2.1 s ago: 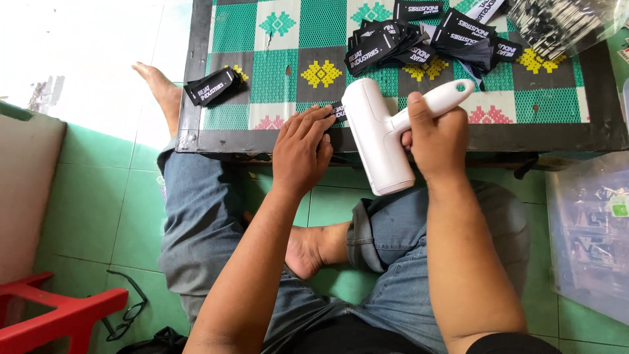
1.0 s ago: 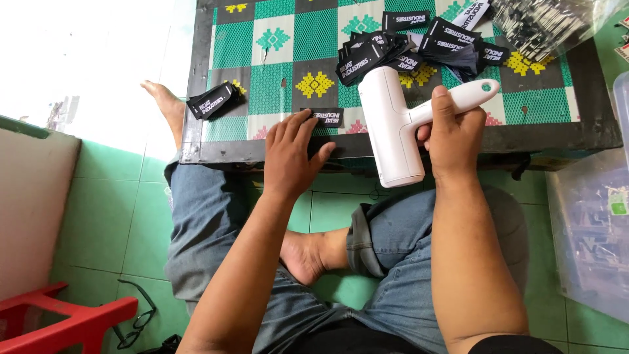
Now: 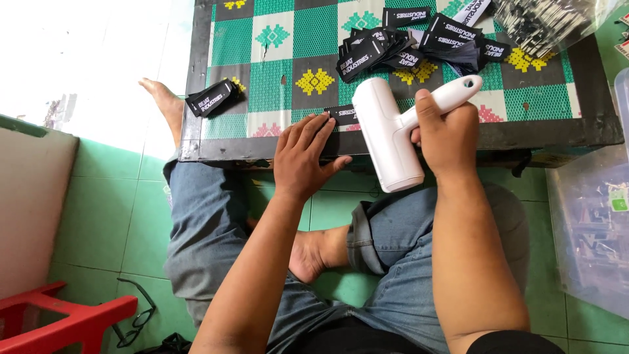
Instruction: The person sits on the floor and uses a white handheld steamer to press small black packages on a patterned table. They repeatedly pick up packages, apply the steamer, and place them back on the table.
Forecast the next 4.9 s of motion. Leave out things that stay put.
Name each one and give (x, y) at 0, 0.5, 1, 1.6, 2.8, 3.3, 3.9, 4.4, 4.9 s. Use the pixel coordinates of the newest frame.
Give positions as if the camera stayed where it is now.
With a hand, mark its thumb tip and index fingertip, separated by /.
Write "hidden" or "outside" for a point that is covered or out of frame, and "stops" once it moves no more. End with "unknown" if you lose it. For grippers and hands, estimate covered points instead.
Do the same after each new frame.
white handheld roller-shaped steamer: (401, 127) (386, 130) (380, 129) (377, 131) (398, 124) (410, 126) (390, 131) (409, 116) (406, 118)
black label with white lettering: (344, 115) (336, 114) (332, 114) (329, 115) (342, 114) (347, 114) (339, 116) (314, 119) (314, 127)
left hand: (350, 160)/(333, 120) (350, 156)/(332, 120) (337, 145)/(333, 120) (334, 144)/(334, 120) (333, 144)/(332, 121) (332, 144)/(332, 121) (332, 143)/(331, 120) (312, 140)/(296, 117) (317, 114)/(317, 110)
right hand: (424, 91)/(415, 127) (407, 98)/(397, 136) (401, 99)/(392, 137) (400, 100)/(390, 140) (427, 91)/(413, 130) (434, 90)/(423, 127) (413, 98)/(404, 133) (443, 84)/(427, 114) (438, 83)/(423, 116)

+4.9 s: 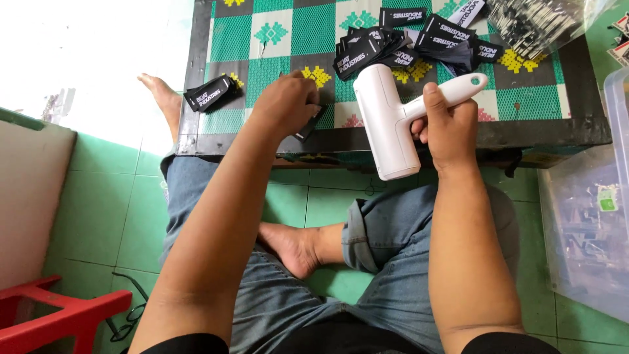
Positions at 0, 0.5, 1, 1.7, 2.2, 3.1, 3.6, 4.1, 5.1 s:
black label with white lettering: (310, 123) (233, 89) (207, 94) (214, 90) (216, 88) (209, 94) stops
black label with white lettering: hidden hidden hidden hidden (356, 60) (361, 57) (310, 78) (315, 103) (305, 113)
left hand: (313, 111)/(314, 107) (228, 97)/(225, 76) (197, 98)/(179, 84) (214, 104)/(210, 79) (218, 102)/(213, 77) (333, 62)/(337, 63) (289, 82)/(289, 88) (322, 103)/(329, 89) (277, 162)/(267, 109)

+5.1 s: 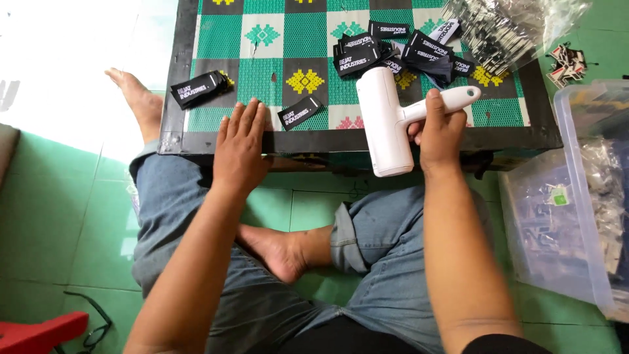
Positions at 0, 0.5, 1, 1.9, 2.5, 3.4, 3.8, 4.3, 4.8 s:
white handheld roller-shaped steamer: (398, 117) (403, 116) (403, 116) (362, 124) (364, 124) (358, 125) (380, 124) (358, 125) (368, 120)
black label with white lettering: (301, 112) (301, 112) (307, 109) (317, 112) (320, 112) stops
left hand: (269, 163)/(262, 107) (262, 153)/(266, 109) (310, 158)/(301, 120) (322, 132)/(317, 118) (321, 130)/(316, 116) (317, 127)/(313, 120) (314, 126)/(312, 119) stops
right hand: (434, 90)/(418, 114) (440, 88)/(425, 109) (439, 87)/(425, 106) (388, 93)/(378, 119) (390, 91)/(378, 119) (380, 95)/(370, 125) (405, 90)/(394, 123) (379, 92)/(370, 125) (394, 85)/(382, 118)

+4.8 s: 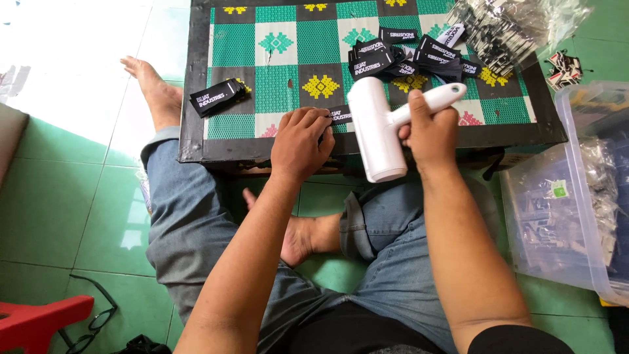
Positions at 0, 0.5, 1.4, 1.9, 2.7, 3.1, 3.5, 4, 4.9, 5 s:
white handheld roller-shaped steamer: (389, 123) (402, 123) (412, 120) (401, 126) (393, 129) (372, 137) (397, 129) (386, 134) (374, 134) (371, 136)
black label with white lettering: (339, 115) (341, 114) (334, 114) (313, 101) (342, 122) (327, 118) (340, 119) (336, 119) (327, 118) (326, 118)
left hand: (330, 131)/(330, 125) (328, 131)/(329, 124) (336, 133)/(330, 119) (342, 136)/(327, 111) (343, 144)/(335, 120) (330, 134)/(329, 125) stops
right hand: (415, 89)/(402, 120) (421, 90)/(410, 125) (445, 90)/(430, 116) (436, 99)/(421, 120) (427, 100)/(412, 124) (396, 107)/(385, 137) (423, 100)/(411, 130) (408, 106)/(398, 139) (397, 106)/(386, 136) (393, 108)/(382, 140)

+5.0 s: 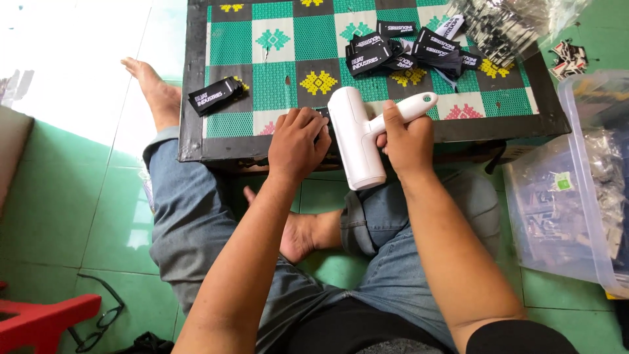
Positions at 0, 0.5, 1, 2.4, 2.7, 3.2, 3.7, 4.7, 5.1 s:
white handheld roller-shaped steamer: (369, 131) (369, 128) (383, 123) (372, 132) (400, 126) (404, 117) (404, 119) (385, 126) (380, 126)
black label with white lettering: (323, 114) (324, 115) (334, 115) (323, 115) (337, 115) (336, 144) (335, 129) (333, 112) (333, 115)
left hand: (324, 128)/(325, 123) (324, 129)/(325, 124) (324, 129)/(325, 125) (324, 129)/(325, 125) (324, 130)/(324, 126) (321, 153)/(323, 145) (325, 135)/(324, 128) (338, 141)/(329, 120) (326, 132)/(329, 123)
right hand: (390, 102)/(380, 135) (391, 100)/(381, 135) (408, 94)/(395, 127) (392, 106)/(384, 135) (427, 97)/(416, 124) (439, 93)/(425, 111) (438, 93)/(424, 112) (417, 96)/(403, 120) (403, 98)/(392, 129)

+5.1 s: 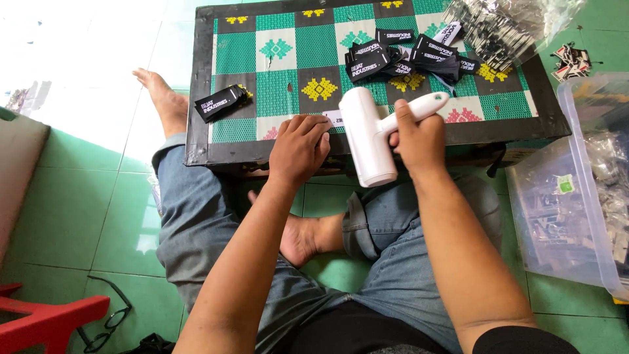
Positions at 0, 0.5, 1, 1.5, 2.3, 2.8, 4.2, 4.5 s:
white handheld roller-shaped steamer: (379, 129) (373, 135) (377, 131) (388, 129) (402, 119) (400, 118) (395, 127) (373, 131)
black label with white lettering: (333, 119) (328, 118) (332, 119) (337, 117) (270, 121) (283, 113) (339, 122) (332, 125)
left hand: (327, 135)/(330, 127) (327, 135)/(329, 127) (327, 134)/(329, 127) (327, 133)/(329, 127) (336, 138)/(317, 121) (310, 141)/(295, 130) (331, 144)/(328, 131) (328, 145)/(328, 132)
right hand: (401, 102)/(391, 132) (393, 109)/(384, 143) (399, 102)/(388, 137) (410, 100)/(398, 135) (435, 92)/(421, 112) (431, 92)/(416, 113) (417, 97)/(407, 129) (392, 104)/(384, 135)

